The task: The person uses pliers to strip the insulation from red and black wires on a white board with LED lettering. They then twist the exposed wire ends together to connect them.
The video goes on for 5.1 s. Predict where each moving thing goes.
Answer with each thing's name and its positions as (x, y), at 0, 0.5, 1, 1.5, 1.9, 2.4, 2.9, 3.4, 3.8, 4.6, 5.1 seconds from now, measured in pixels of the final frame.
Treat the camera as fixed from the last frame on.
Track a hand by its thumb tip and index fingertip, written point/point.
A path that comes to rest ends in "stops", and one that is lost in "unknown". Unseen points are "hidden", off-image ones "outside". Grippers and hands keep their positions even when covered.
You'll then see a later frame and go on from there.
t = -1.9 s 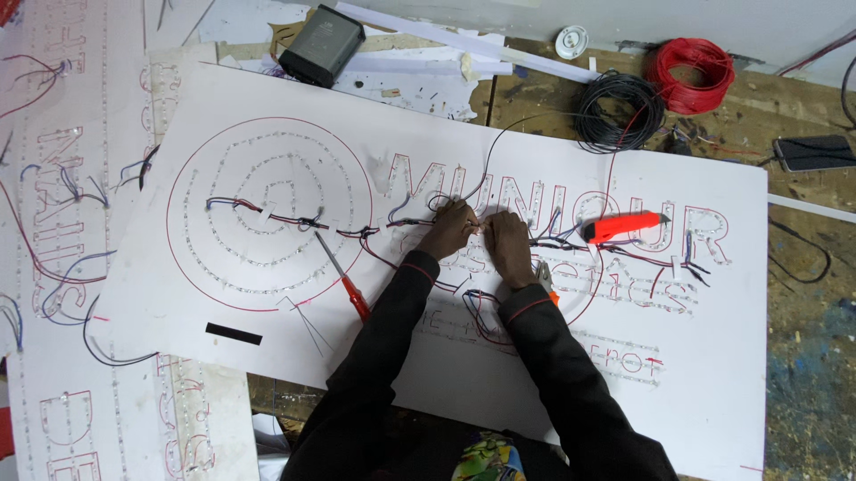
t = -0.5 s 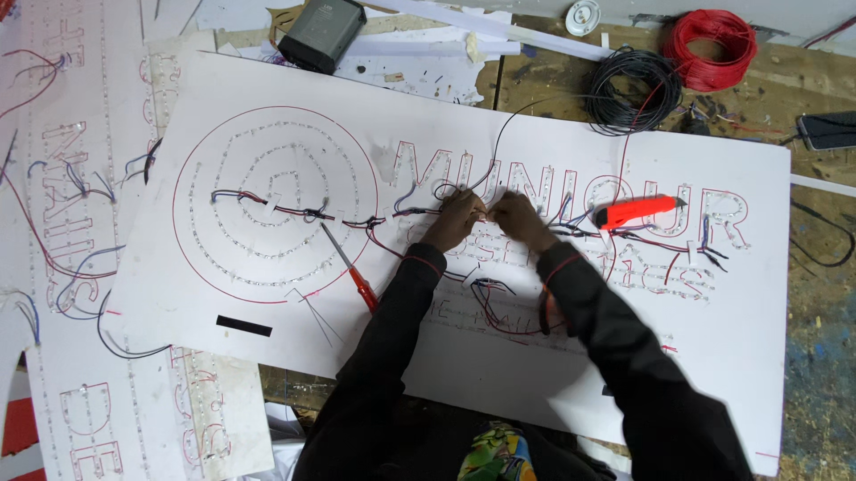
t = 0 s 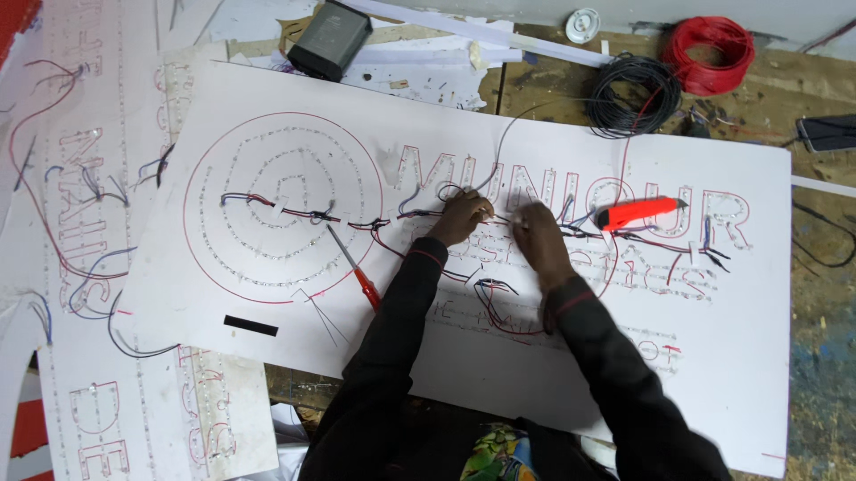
orange-handled pliers: (562, 278) (569, 276) (527, 248) (524, 238) (541, 246) (544, 242) (533, 235) (543, 223) (517, 254) (454, 271) (481, 262)
right hand: (510, 230)/(513, 223) (546, 290)/(554, 297) (524, 264)/(519, 255) (517, 257)/(511, 257) (524, 250)/(519, 248) (527, 268)/(524, 244) (527, 246)/(524, 235) (543, 235)/(541, 231) (493, 264)/(494, 261) (494, 253)/(482, 258) (515, 229)/(500, 237)

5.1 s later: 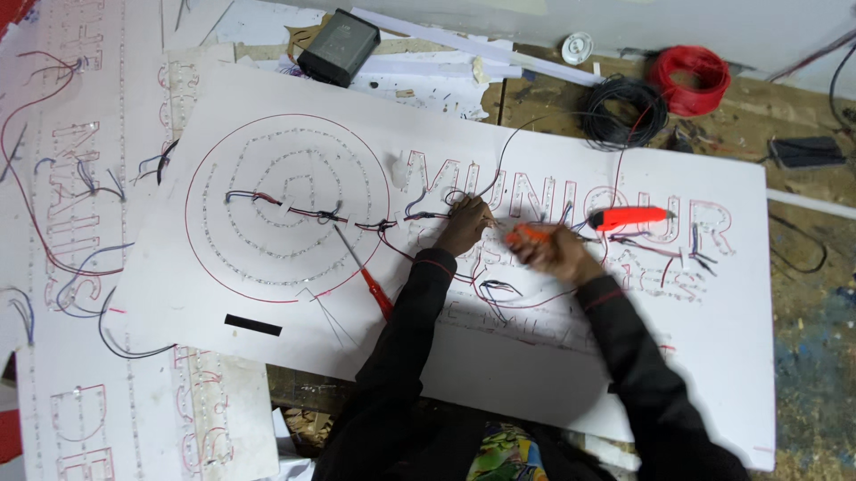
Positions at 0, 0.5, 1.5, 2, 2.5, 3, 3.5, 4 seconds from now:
orange-handled pliers: (522, 235) (524, 239) (528, 227) (556, 194) (508, 246) (502, 241) (505, 238) (509, 242)
right hand: (519, 229)/(506, 237) (523, 272)/(523, 252) (538, 240)/(520, 226) (553, 221)/(545, 207) (492, 269)/(494, 266) (489, 253)/(496, 250) (499, 246)/(507, 251) (505, 254)/(506, 253)

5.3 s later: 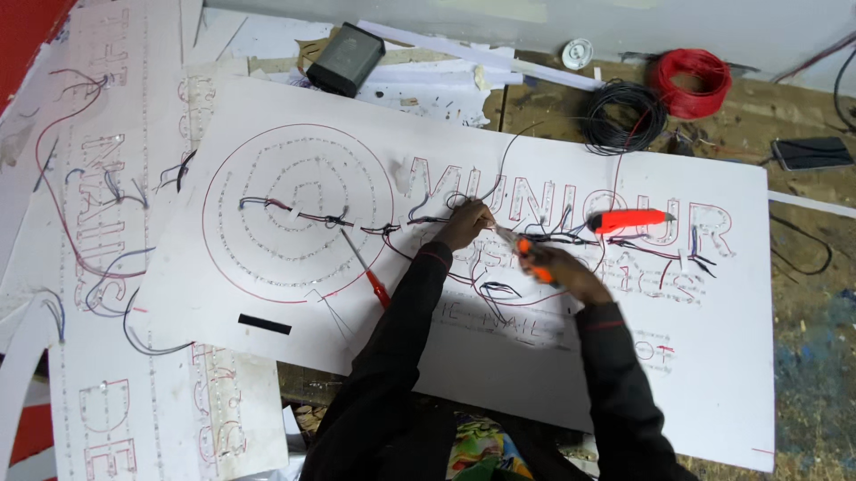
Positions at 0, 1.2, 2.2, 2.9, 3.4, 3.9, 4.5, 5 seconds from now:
orange-handled pliers: (526, 249) (551, 210) (590, 310) stops
thin red wire: (494, 224) (507, 224) (555, 298) (549, 294) (498, 258) (488, 244) (490, 241) (492, 238)
left hand: (507, 218)/(508, 219) (516, 218)/(518, 215) (530, 324)/(525, 269) (494, 253)/(480, 252) (499, 264)/(500, 256) (478, 249)/(488, 245) (491, 252)/(493, 247) (498, 248)/(500, 243)
right hand: (521, 259)/(515, 254) (541, 226)/(536, 219) (550, 251)/(506, 232) (507, 271)/(492, 265) (502, 260)/(499, 253) (505, 234)/(497, 230) (495, 230)/(493, 231) (496, 230)/(492, 231)

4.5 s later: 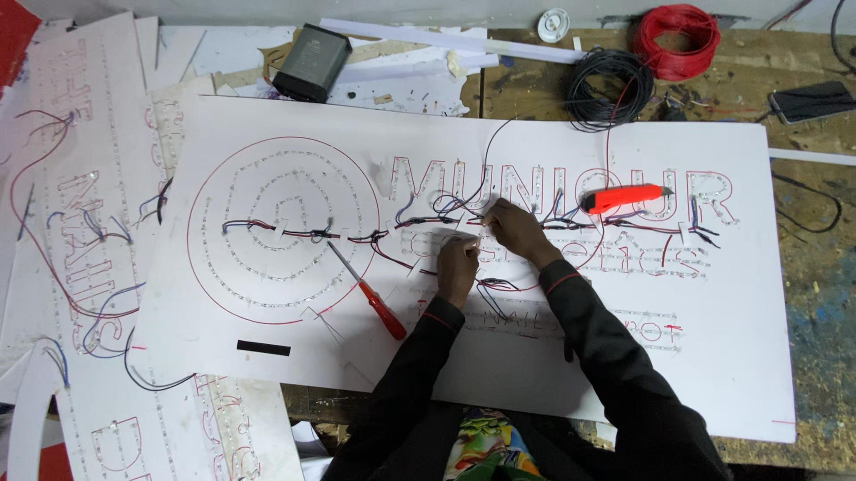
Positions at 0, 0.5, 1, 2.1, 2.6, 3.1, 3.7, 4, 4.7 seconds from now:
orange-handled pliers: (584, 307) (584, 307) (584, 307) (584, 307) (578, 311) (583, 316) (579, 313) (578, 314) (587, 258)
thin red wire: (480, 237) (482, 234) (477, 237) (486, 235) (514, 270) (494, 225) (535, 217) (515, 214) (475, 238)
left hand: (482, 248)/(484, 243) (489, 244)/(490, 238) (488, 238)/(488, 231) (488, 232)/(489, 227) (491, 229)/(492, 236) (479, 241)/(476, 245) (499, 199)/(502, 206) (492, 219)/(487, 216) (470, 248)/(476, 239)
right hand: (484, 226)/(482, 227) (485, 225)/(481, 226) (481, 222)/(477, 220) (488, 235)/(488, 228) (556, 299)/(576, 295) (557, 332)/(586, 323) (555, 329)/(579, 335) (555, 329)/(577, 334) (555, 278)/(563, 275)

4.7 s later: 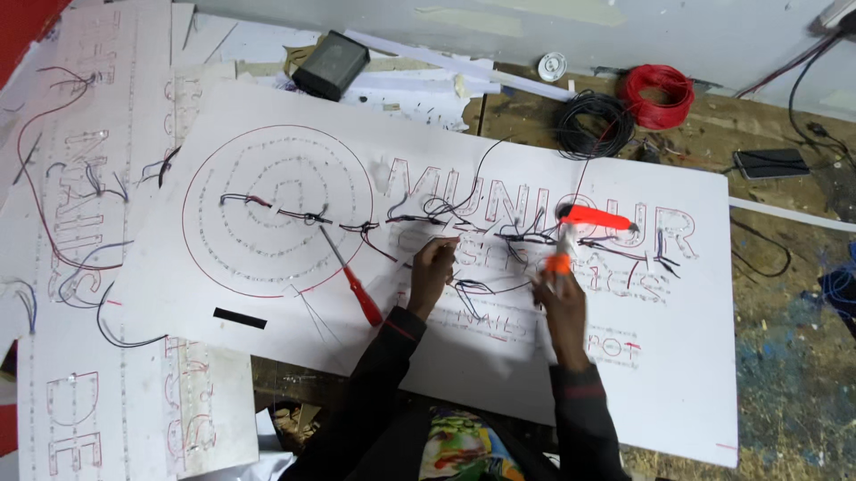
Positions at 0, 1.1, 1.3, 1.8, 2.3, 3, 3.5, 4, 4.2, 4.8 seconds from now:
orange-handled pliers: (560, 262) (491, 230) (493, 246) (483, 259) (471, 241) (496, 206) (519, 248) (537, 273) stops
thin red wire: (461, 240) (464, 250) (462, 248) (459, 238) (458, 240) (494, 227) (493, 299) (464, 239) (463, 243) (469, 236)
left hand: (456, 248)/(463, 242) (459, 252)/(468, 245) (454, 252)/(460, 245) (454, 244)/(464, 239) (460, 234)/(458, 245) (494, 211)/(497, 215) (470, 247)/(471, 243) (464, 249)/(462, 247) (467, 246)/(466, 246) (470, 240)/(471, 235)
right hand: (531, 285)/(539, 284) (484, 237)/(481, 249) (483, 255)/(490, 269) (477, 269)/(486, 285) (474, 267)/(483, 247) (501, 206)/(512, 210) (519, 255)/(532, 254) (472, 236)/(468, 234) stops

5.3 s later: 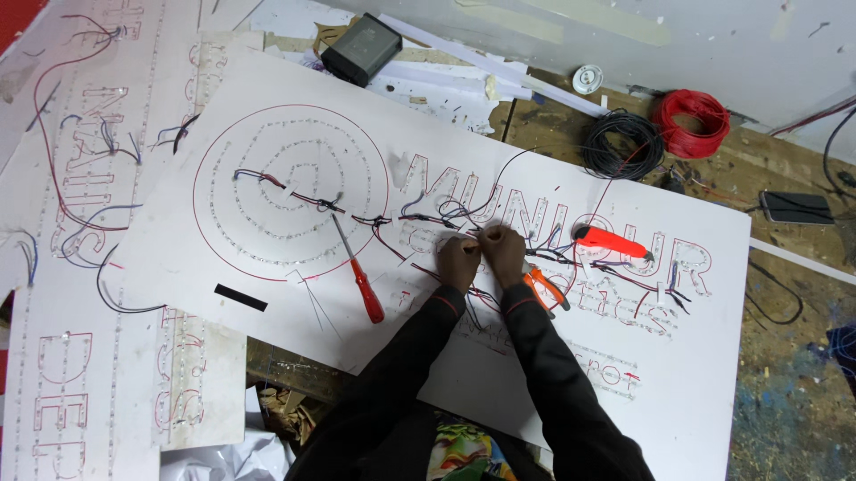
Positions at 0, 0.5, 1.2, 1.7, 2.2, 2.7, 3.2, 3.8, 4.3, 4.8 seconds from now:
orange-handled pliers: (539, 283) (539, 283) (539, 283) (539, 283) (539, 283) (539, 283) (539, 283) (539, 283) (539, 283) (521, 272)
right hand: (477, 231)/(480, 236) (480, 220)/(480, 226) (482, 229)/(485, 230) (472, 248)/(480, 250) (484, 240)/(481, 235) (488, 237)/(487, 233) (481, 245)/(488, 239) (475, 239)/(483, 233) (479, 235)/(484, 227) (515, 258)/(519, 253)

